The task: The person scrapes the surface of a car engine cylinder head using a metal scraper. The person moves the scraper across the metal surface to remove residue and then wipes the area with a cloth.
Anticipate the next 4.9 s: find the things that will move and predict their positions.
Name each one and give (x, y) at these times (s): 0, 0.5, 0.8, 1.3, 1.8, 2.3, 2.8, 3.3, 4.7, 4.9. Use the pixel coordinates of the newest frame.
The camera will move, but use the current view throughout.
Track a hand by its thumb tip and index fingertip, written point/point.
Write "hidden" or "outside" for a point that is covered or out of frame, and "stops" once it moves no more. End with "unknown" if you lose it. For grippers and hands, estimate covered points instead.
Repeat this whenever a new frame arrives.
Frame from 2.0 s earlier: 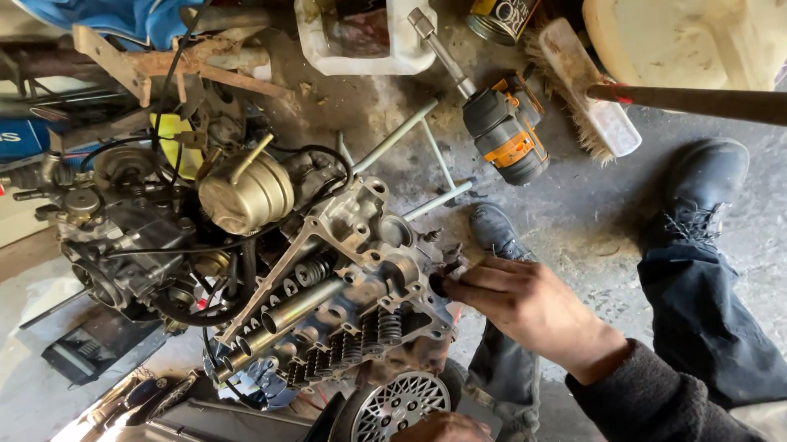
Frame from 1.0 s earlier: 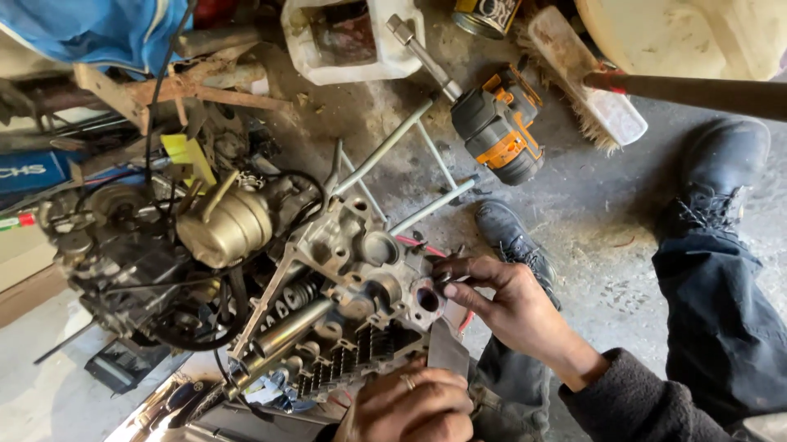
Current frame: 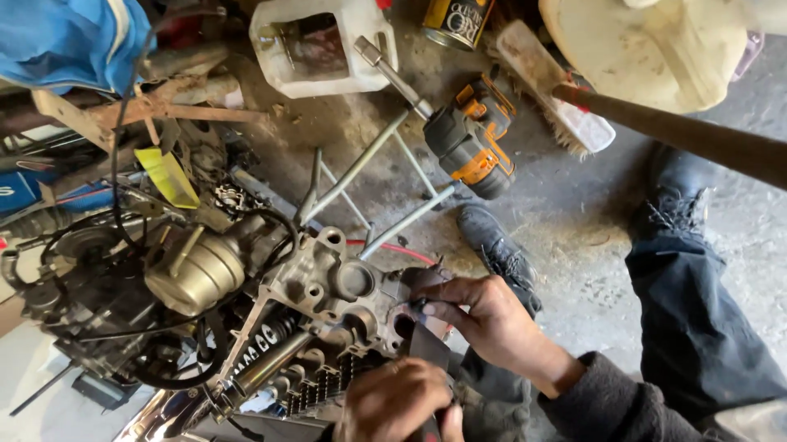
metal scraper with red and black handle: (429, 362) (429, 353) (430, 350) (438, 364) (433, 356) (429, 350) (427, 344) (426, 342) (413, 346) (412, 343)
left hand: (459, 409)/(445, 402) (448, 423)/(440, 414) (446, 427)/(442, 419) (456, 439)/(455, 423) (471, 388)/(457, 383) (466, 396)/(455, 390) (469, 384)/(454, 377) (464, 387)/(451, 385) (451, 371)/(440, 370) (460, 380)/(447, 375)

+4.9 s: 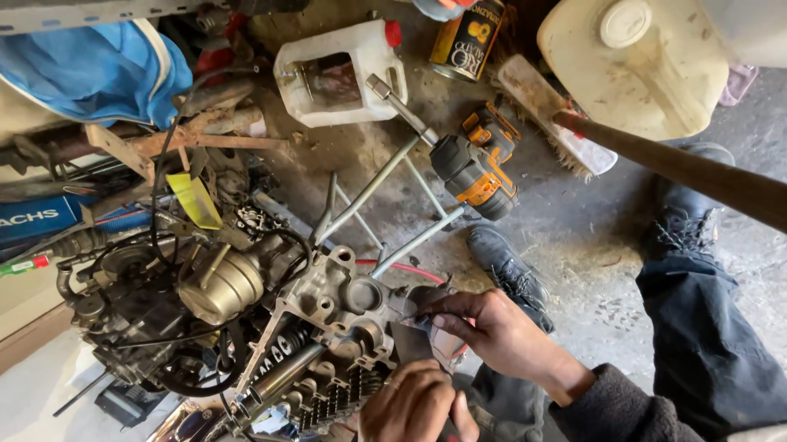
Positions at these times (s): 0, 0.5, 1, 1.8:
left hand: (460, 392)/(447, 387) (447, 394)/(438, 389) (439, 393)/(431, 391) (434, 389)/(427, 392)

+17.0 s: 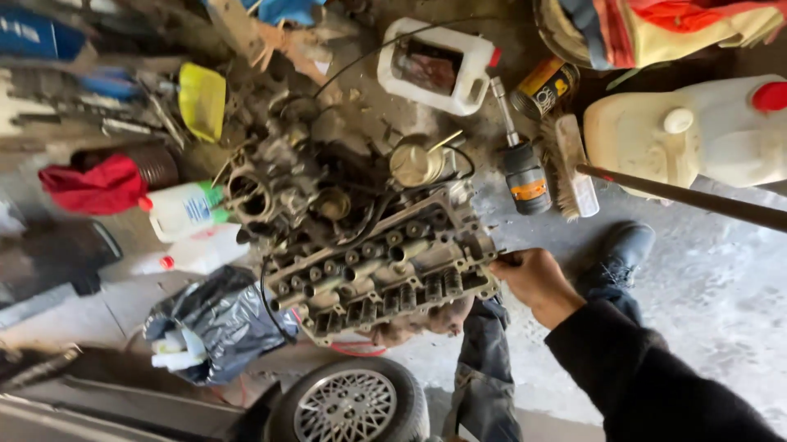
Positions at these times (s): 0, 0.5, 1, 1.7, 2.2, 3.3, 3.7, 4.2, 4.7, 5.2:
metal scraper with red and black handle: hidden hidden (596, 275) (585, 257) (574, 267) (582, 267) (584, 270) (576, 314) (550, 323) (539, 311)
right hand: (491, 269)/(494, 268) (536, 356)/(525, 373) (555, 252)/(551, 239) (516, 233)/(517, 219) (521, 240)/(519, 226) (519, 241)/(518, 225) (519, 245)/(518, 229) (513, 298)/(518, 296) (500, 304)/(505, 263) (514, 278)/(510, 273)

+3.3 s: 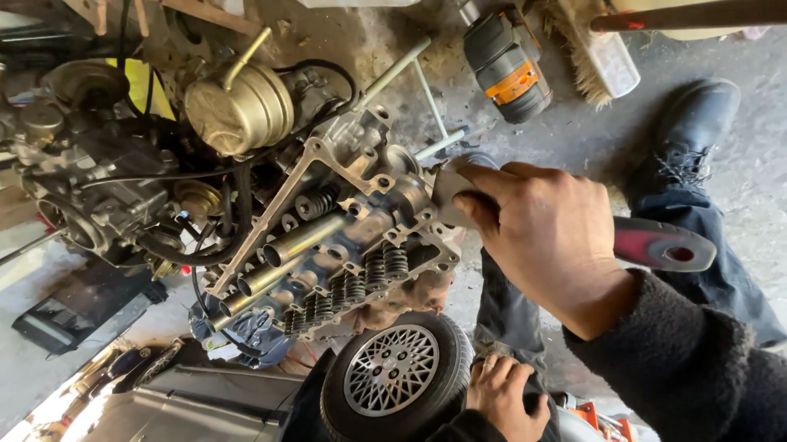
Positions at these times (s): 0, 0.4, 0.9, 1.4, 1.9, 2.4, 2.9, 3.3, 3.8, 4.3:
metal scraper with red and black handle: (572, 227) (577, 231) (579, 293) (536, 313) (524, 291) (526, 268) (526, 274) (526, 274) (522, 275) (539, 297)
left hand: (542, 401)/(530, 374) (544, 401)/(532, 372) (545, 401)/(532, 371) (542, 401)/(532, 369) (536, 408)/(527, 383) (538, 410)/(528, 385) (537, 409)/(527, 383) (537, 409)/(526, 384) stops
right hand: (461, 202)/(460, 175) (463, 210)/(462, 181) (475, 283)/(491, 273) (456, 297)/(464, 229) (479, 250)/(478, 240) (471, 258)/(471, 247) (470, 255)/(472, 249) (469, 250)/(470, 246) (470, 254)/(469, 247) (478, 288)/(463, 239)

